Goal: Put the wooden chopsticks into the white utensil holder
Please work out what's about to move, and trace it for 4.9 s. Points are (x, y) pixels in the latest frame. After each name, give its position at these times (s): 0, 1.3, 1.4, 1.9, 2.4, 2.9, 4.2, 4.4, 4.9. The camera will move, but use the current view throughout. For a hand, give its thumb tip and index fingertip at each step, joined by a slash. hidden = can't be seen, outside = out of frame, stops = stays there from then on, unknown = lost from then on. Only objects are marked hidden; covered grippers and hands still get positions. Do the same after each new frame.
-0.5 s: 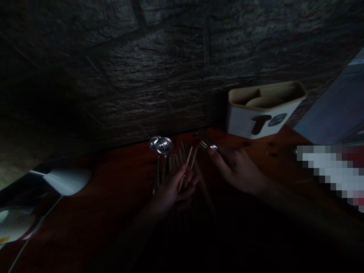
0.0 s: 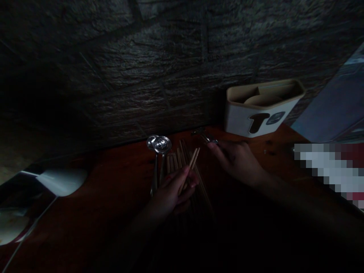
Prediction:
metal fork: (216, 143) (213, 150) (215, 145) (215, 149) (215, 146) (207, 162) (217, 146) (209, 157) (220, 142)
left hand: (189, 166)/(196, 184) (189, 166)/(195, 183) (190, 166)/(196, 184) (189, 166)/(196, 180) (191, 168)/(195, 186) (190, 169)/(196, 188) (194, 169)/(201, 164) (194, 169)/(199, 163) (195, 169)/(199, 161)
right hand: (210, 150)/(210, 157) (205, 156)/(207, 161) (207, 154)/(208, 160) (207, 152)/(211, 161) (207, 155)/(209, 162) (201, 166)/(202, 170) (209, 150)/(209, 155) (204, 163)/(202, 166) (211, 148)/(213, 156)

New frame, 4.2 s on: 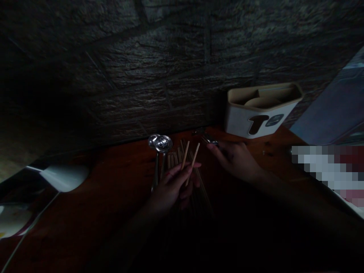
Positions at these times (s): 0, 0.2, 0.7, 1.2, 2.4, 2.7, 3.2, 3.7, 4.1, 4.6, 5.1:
metal fork: (217, 144) (209, 155) (220, 140) (213, 150) (207, 159) (219, 141) (219, 140) (223, 138) (213, 150) (207, 161) (226, 135)
left hand: (194, 166)/(201, 162) (194, 166)/(199, 161) (195, 166)/(199, 159) (195, 168)/(198, 161) (192, 164)/(197, 164) (193, 165)/(196, 160) (193, 164)/(198, 163) (195, 166)/(199, 164) (194, 167)/(196, 168) (192, 164)/(194, 176) (190, 163)/(197, 164)
right hand: (209, 148)/(209, 154) (204, 161)/(202, 164) (211, 146)/(213, 154) (204, 156)/(205, 161) (202, 161)/(203, 165) (211, 145)/(215, 154) (212, 144)/(214, 151) (214, 140)/(218, 150) (206, 154)/(208, 161) (200, 163)/(200, 169) (214, 143)/(216, 152)

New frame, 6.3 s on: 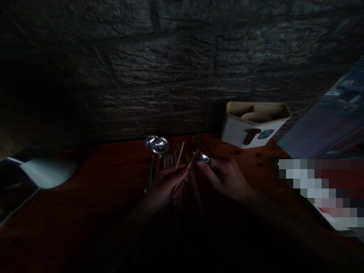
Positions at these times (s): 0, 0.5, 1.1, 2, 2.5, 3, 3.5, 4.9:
pair of wooden chopsticks: (177, 180) (177, 179) (177, 180) (178, 180) (179, 182) (182, 182) (182, 182) (184, 184)
metal fork: (209, 161) (217, 151) (217, 151) (213, 151) (214, 152) (210, 159) (213, 159) (216, 152)
right hand: (200, 167)/(200, 173) (208, 154)/(211, 165) (209, 155)/(213, 166) (205, 156)/(207, 164) (206, 154)/(206, 158) (202, 164)/(202, 169) (204, 164)/(205, 172) (207, 155)/(209, 162)

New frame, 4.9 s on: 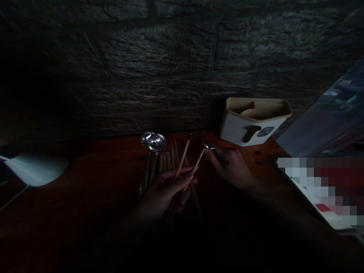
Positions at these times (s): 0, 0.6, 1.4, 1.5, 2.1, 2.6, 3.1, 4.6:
metal fork: (214, 149) (210, 157) (220, 146) (217, 148) (214, 152) (208, 159) (212, 155) (211, 159)
right hand: (205, 152)/(206, 159) (199, 162)/(201, 169) (209, 147)/(209, 151) (207, 149)/(204, 148) (205, 155)/(199, 145) (201, 163)/(194, 144) (202, 158)/(198, 150) (202, 163)/(208, 174)

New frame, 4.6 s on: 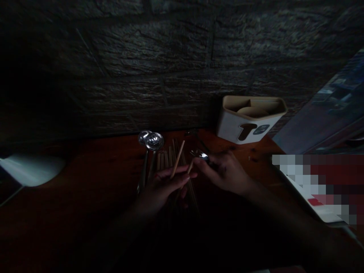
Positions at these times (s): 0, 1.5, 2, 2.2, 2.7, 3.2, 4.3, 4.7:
metal fork: (207, 158) (220, 145) (209, 154) (221, 141) (210, 156) (212, 155) (211, 146) (207, 152)
left hand: (189, 174)/(192, 165) (190, 174)/(191, 165) (188, 172)/(192, 167) (189, 173)/(194, 166) (188, 174)/(190, 165) (189, 175)/(189, 164) (186, 166)/(189, 164) (186, 167)/(188, 161)
right hand: (198, 162)/(204, 172) (207, 144)/(211, 155) (200, 155)/(199, 158) (211, 140)/(212, 148) (199, 158)/(196, 162) (200, 156)/(196, 158) (205, 148)/(203, 155) (197, 158)/(197, 164)

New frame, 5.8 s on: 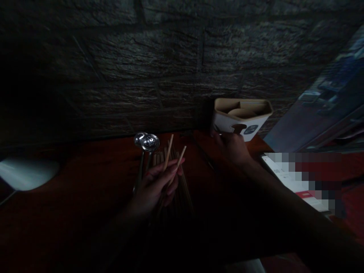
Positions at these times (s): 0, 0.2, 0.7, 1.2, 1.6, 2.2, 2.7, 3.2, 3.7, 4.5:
pair of wooden chopsticks: (167, 176) (167, 178) (167, 176) (167, 178) (169, 180) (170, 180) (175, 182) (172, 181) stops
metal fork: (223, 135) (205, 147) (198, 158) (196, 160) (198, 158) (199, 154) (201, 154) (206, 150) (199, 159) (206, 150)
left hand: (180, 167)/(184, 160) (179, 166)/(184, 160) (178, 166)/(182, 159) (177, 167)/(182, 159) (181, 172)/(185, 165) (183, 171)/(186, 165) (183, 171)/(193, 169) (181, 170)/(190, 164) (181, 169)/(186, 163) (179, 167)/(187, 162)
right hand: (208, 136)/(211, 149) (200, 145)/(205, 157) (192, 156)/(196, 170) (190, 154)/(196, 171) (190, 159)/(190, 164) (187, 159)/(187, 162) (190, 157)/(187, 158) (194, 152)/(195, 158) (189, 162)/(185, 150) (196, 153)/(198, 164)

